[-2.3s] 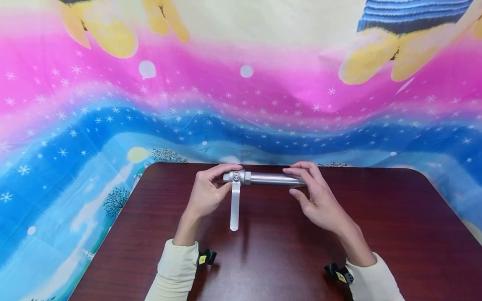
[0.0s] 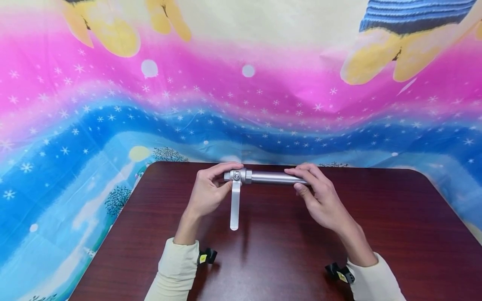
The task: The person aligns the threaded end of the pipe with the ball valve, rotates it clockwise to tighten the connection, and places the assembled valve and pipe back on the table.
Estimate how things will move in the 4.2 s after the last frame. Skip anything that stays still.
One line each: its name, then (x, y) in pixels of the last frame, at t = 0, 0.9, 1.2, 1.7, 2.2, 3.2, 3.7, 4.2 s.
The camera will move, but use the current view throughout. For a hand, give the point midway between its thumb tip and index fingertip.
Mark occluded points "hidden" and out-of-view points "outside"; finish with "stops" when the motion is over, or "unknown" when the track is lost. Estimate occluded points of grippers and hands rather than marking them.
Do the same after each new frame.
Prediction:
steel ball valve with lever handle: (237, 178) (237, 179) (238, 180) (236, 178) (238, 179) (241, 191) (242, 205) (241, 210)
threaded steel pipe: (282, 178) (282, 179) (282, 180) (281, 179) (282, 179) (284, 192) (282, 206) (280, 211)
left hand: (240, 175) (240, 176) (239, 176) (240, 176) (242, 176) (245, 187) (245, 202) (242, 207)
right hand: (292, 179) (292, 180) (290, 181) (290, 183) (291, 181) (294, 196) (291, 209) (287, 214)

